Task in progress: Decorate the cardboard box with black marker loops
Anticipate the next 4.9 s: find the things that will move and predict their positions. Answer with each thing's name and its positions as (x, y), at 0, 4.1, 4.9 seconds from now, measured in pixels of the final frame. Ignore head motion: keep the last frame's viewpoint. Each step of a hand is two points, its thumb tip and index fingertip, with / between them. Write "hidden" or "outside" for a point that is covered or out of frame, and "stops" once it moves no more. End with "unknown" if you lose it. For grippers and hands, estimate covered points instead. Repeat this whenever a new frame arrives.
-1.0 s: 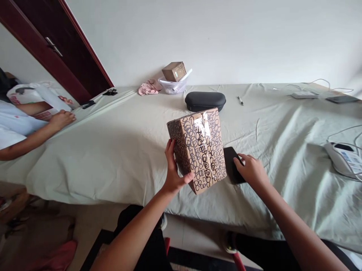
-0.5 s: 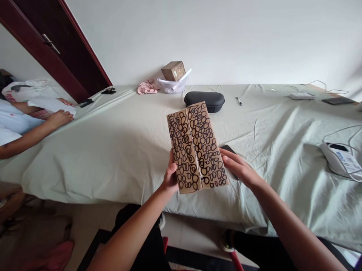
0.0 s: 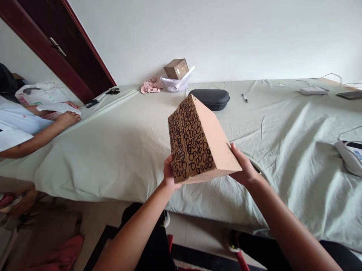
cardboard box with black loops: (201, 141) (223, 140) (197, 141)
left hand: (173, 152)/(184, 151) (198, 173)/(195, 155) (179, 155)/(186, 150)
right hand: (228, 142)/(210, 150) (212, 173)/(208, 153) (216, 175)/(229, 134)

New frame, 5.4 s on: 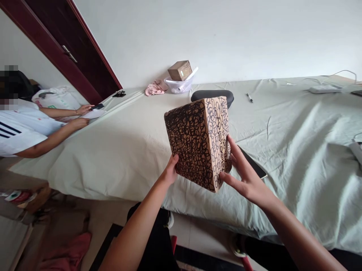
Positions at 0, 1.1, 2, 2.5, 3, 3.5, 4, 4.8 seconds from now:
cardboard box with black loops: (199, 143) (212, 149) (198, 144) (194, 139) (176, 137) (181, 140) (183, 141) (187, 143)
black marker: hidden hidden hidden hidden (214, 150) (216, 157) (222, 147) (223, 148)
black marker cap: hidden hidden hidden hidden (212, 143) (211, 151) (217, 136) (221, 143)
left hand: (177, 153)/(185, 150) (190, 168)/(188, 151) (165, 150)/(175, 139) (180, 151)/(172, 136) (158, 144)/(167, 138) (166, 147)/(174, 142) (169, 149)/(175, 145) (173, 150)/(177, 143)

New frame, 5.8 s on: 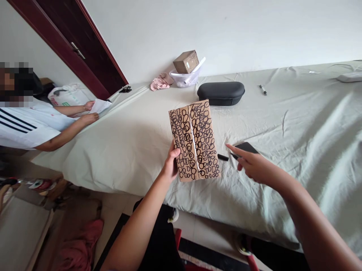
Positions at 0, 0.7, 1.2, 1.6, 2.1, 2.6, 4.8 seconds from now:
black marker: (231, 155) (243, 148) (249, 156) (245, 157) (271, 162) (240, 162) (230, 152)
black marker cap: (223, 157) (223, 157) (223, 157) (223, 157) (223, 157) (223, 157) (228, 148)
left hand: (180, 148)/(183, 137) (188, 150)/(183, 132) (188, 151)/(184, 133) (188, 150)/(184, 132) (184, 147)/(183, 135) stops

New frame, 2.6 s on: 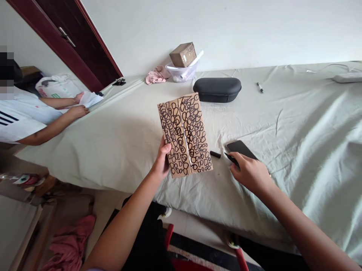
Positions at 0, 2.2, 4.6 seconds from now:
cardboard box with black loops: (184, 135) (188, 137) (223, 138)
black marker: (232, 160) (223, 150) hidden
black marker cap: (215, 154) (220, 146) hidden
left hand: (171, 143)/(174, 132) (172, 144)/(173, 129) (157, 140)/(173, 129)
right hand: (235, 164)/(230, 155) (215, 149)/(218, 154) (229, 157)/(221, 148)

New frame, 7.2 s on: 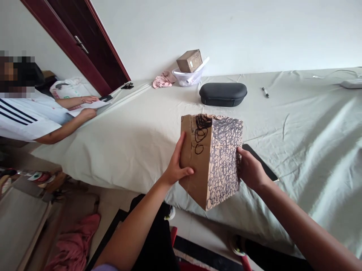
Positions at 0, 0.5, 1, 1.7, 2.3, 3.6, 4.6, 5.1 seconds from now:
cardboard box with black loops: (211, 158) (211, 148) (195, 154) (189, 155) (192, 157) (195, 157) (193, 151) (191, 147)
black marker: (236, 177) (236, 177) (236, 177) (236, 177) (226, 156) hidden (233, 111) (212, 108)
left hand: (192, 171)/(182, 131) (181, 150)/(180, 128) (167, 144)/(191, 145) (168, 147)/(183, 143) (172, 149)/(187, 148) (175, 149)/(186, 141) (172, 141)/(188, 138) (172, 139)/(188, 136)
right hand: (234, 146)/(220, 152) (233, 147)/(220, 145) (220, 158)/(218, 142) (240, 153)/(241, 152) (227, 158)/(228, 161) (239, 162)/(228, 150) (209, 113)/(208, 121) (200, 114)/(201, 123)

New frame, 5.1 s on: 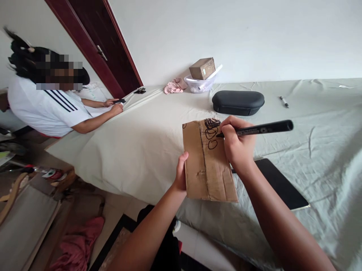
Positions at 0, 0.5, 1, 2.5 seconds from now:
cardboard box with black loops: (208, 160) (207, 161) (204, 156) (203, 154)
black marker: (257, 129) (267, 137) (281, 178) (244, 173)
left hand: (188, 151)/(204, 147) (186, 152)/(200, 148) (178, 149)/(192, 146) (177, 146)/(191, 145)
right hand: (224, 128)/(225, 138) (230, 120)/(228, 132) (263, 172)/(261, 160) (250, 176)/(241, 173)

